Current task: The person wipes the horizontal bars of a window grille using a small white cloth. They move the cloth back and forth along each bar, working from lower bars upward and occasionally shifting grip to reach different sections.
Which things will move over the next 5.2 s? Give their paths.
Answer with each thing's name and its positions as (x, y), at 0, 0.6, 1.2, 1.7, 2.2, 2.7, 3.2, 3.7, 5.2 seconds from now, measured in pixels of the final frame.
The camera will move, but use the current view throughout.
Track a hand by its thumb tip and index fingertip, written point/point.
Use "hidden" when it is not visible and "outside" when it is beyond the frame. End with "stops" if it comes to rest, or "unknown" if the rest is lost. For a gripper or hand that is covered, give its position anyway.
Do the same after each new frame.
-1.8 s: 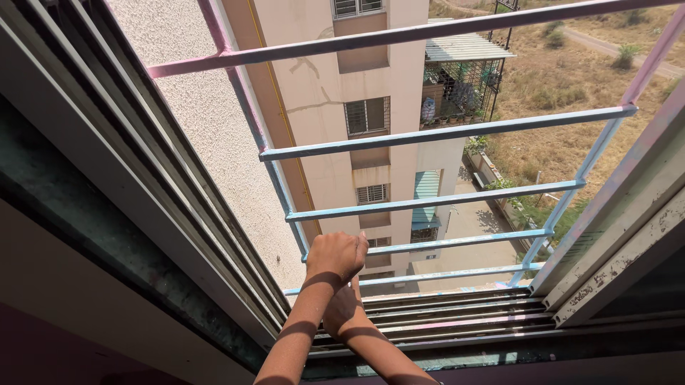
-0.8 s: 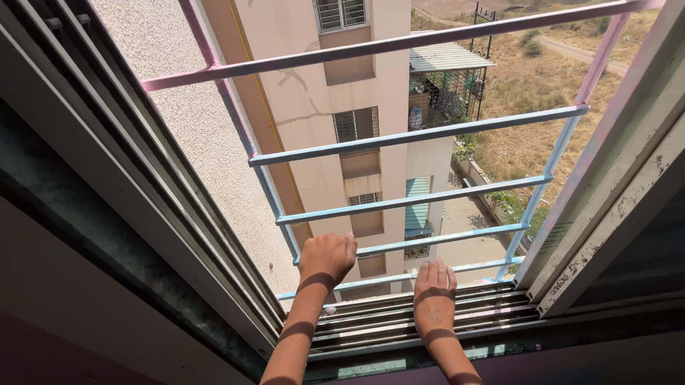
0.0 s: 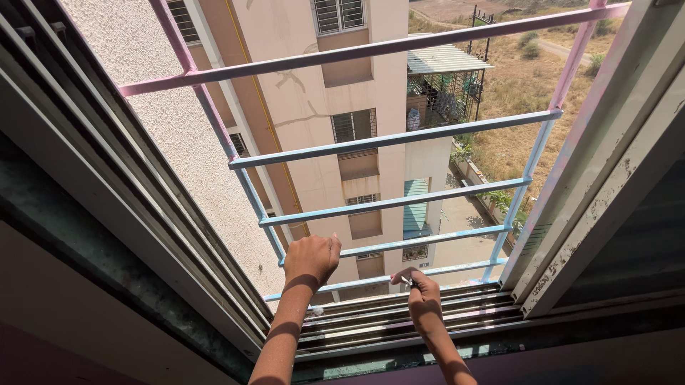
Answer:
small white cloth: (408, 280) (446, 268) (448, 261) hidden hidden hidden hidden hidden hidden
left hand: (335, 235)/(325, 263) (335, 231)/(327, 257) (335, 232)/(326, 261) (335, 233)/(326, 260) (335, 233)/(326, 259) (341, 233)/(326, 259) (356, 249)/(329, 263) stops
right hand: (409, 288)/(391, 277) (437, 271)/(427, 261) (451, 264)/(440, 252) (472, 259)/(456, 243) (466, 271)/(450, 254) (412, 282)/(398, 263) (355, 291)/(343, 270) (370, 278)/(363, 259) (442, 274)/(431, 255)

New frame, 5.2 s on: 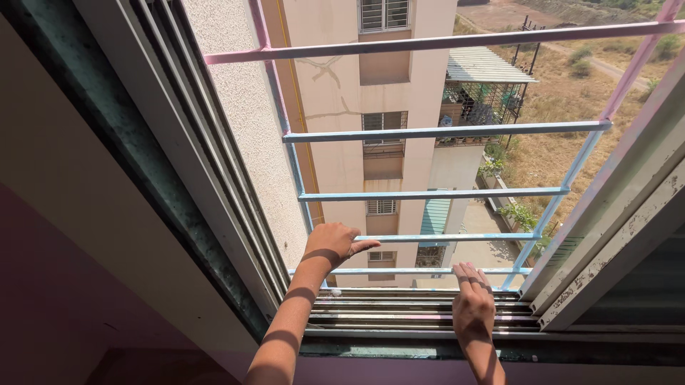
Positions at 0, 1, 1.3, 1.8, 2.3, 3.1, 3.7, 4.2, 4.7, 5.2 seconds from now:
small white cloth: hidden hidden hidden (506, 279) hidden hidden (468, 272) hidden hidden hidden
left hand: (380, 245)/(348, 250) (360, 235)/(348, 246) (361, 234)/(349, 244) (361, 232)/(347, 244) (361, 235)/(350, 244) (363, 234)/(352, 246) (364, 235)/(354, 246) (367, 237)/(356, 248) (367, 238)/(356, 248) (369, 242)/(358, 249)
right hand: (459, 284)/(451, 264) (476, 284)/(464, 263) (489, 286)/(480, 265) (501, 286)/(498, 265) (485, 288)/(476, 265) (466, 289)/(455, 267) (473, 284)/(472, 266) (460, 283)/(449, 263) (445, 280)/(437, 258) (374, 289)/(369, 267)

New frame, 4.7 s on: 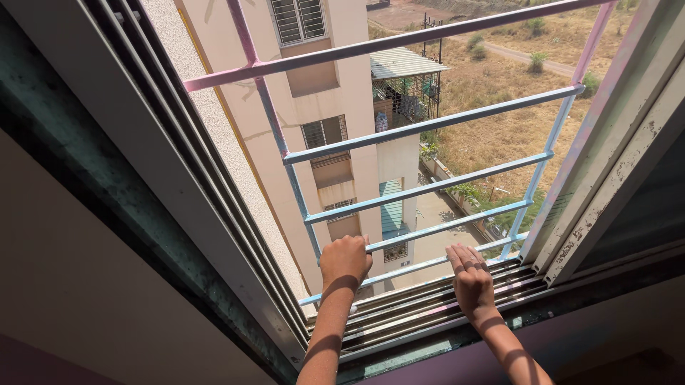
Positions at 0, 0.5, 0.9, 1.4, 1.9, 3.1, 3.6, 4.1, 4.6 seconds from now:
left hand: (367, 242)/(358, 255) (370, 246)/(360, 255) (391, 245)/(359, 260) (384, 246)/(354, 260) (384, 245)/(351, 261) (381, 243)/(349, 259) (379, 244)/(346, 258) (376, 246)/(347, 256) (311, 259)/(286, 251)
right hand: (452, 263)/(440, 245) (387, 291)/(377, 270) (417, 280)/(406, 260) (400, 275)/(394, 251) (333, 308)/(326, 289) (345, 296)/(337, 274) (431, 263)/(422, 244) (496, 253)/(490, 236) (491, 251)/(481, 226)

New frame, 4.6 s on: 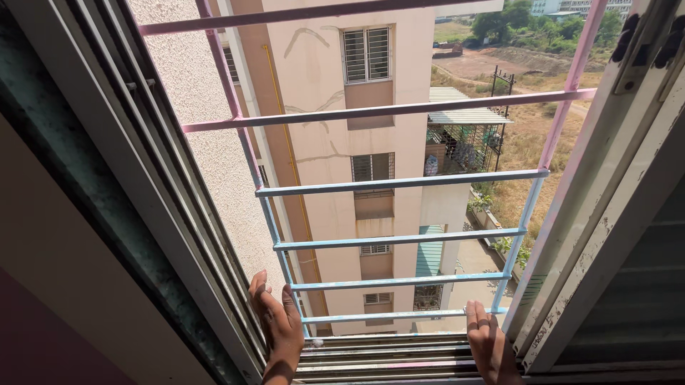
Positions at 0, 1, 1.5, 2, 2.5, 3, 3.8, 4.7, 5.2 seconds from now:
small white cloth: hidden hidden hidden (438, 318) (441, 314) (403, 316) (437, 312) hidden hidden
left hand: (285, 287)/(268, 275) (294, 234)/(290, 266) (299, 239)/(294, 266) (297, 241)/(293, 268) (298, 241)/(296, 268) (301, 243)/(298, 271) (303, 242)/(299, 271) (296, 239)/(294, 267) (295, 241)/(294, 267)
right hand: (478, 320)/(472, 291) (465, 314)/(460, 290) (470, 319)/(462, 288) (452, 325)/(441, 293) (448, 318)/(445, 291) (422, 326)/(415, 298) (443, 317)/(431, 303) (454, 323)/(450, 299) (410, 320)/(401, 299)

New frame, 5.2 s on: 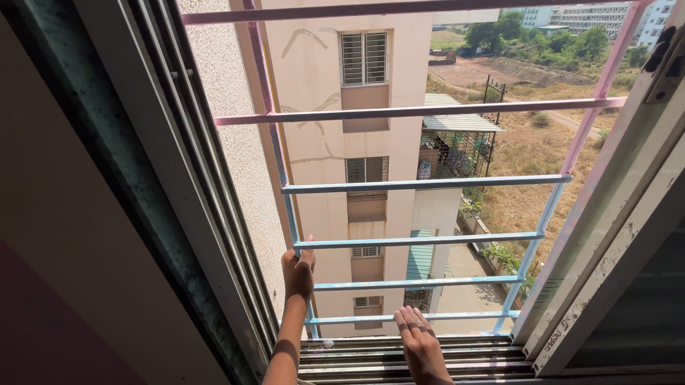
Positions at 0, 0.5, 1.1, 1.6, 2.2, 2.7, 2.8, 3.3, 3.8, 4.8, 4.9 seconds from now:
small white cloth: hidden hidden hidden hidden (342, 320) (366, 320) (366, 319) hidden hidden hidden hidden
left hand: (307, 241)/(306, 268) (309, 241)/(305, 271) (317, 243)/(316, 267) (325, 251)/(320, 268) (327, 251)/(320, 268) (327, 251)/(318, 269) (327, 251)/(317, 268) (325, 248)/(318, 268) (324, 246)/(317, 265) (314, 236)/(309, 261) (313, 235)/(308, 261)
right hand: (421, 322)/(412, 301) (422, 321)/(414, 302) (408, 320)/(403, 299) (371, 331)/(363, 308) (360, 331)/(341, 307) (367, 314)/(361, 310) (362, 315)/(358, 306) (344, 330)/(343, 303) (337, 332)/(327, 309) (423, 317)/(414, 295) (422, 318)/(410, 299)

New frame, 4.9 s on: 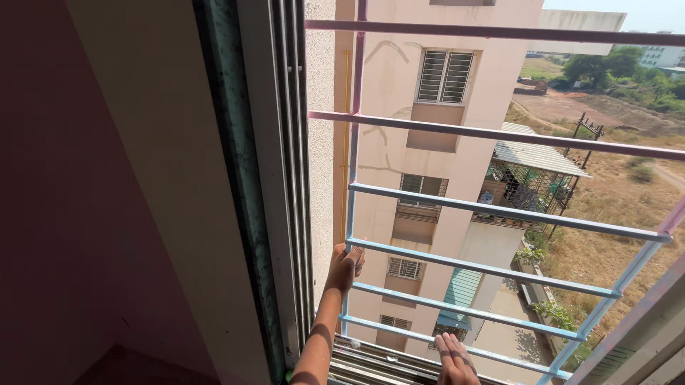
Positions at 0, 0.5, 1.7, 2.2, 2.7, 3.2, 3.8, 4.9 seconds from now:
left hand: (364, 237)/(355, 261) (362, 241)/(350, 265) (366, 258)/(364, 267) (366, 256)/(367, 262) (364, 257)/(362, 265) (360, 256)/(357, 266) (355, 254)/(356, 263) (362, 257)/(357, 267)
right hand: (457, 350)/(448, 326) (473, 348)/(465, 322) (390, 332)/(388, 311) (383, 326)/(388, 308) (390, 332)/(389, 312) (475, 362)/(473, 341) (498, 370)/(494, 346) (477, 357)/(461, 338)

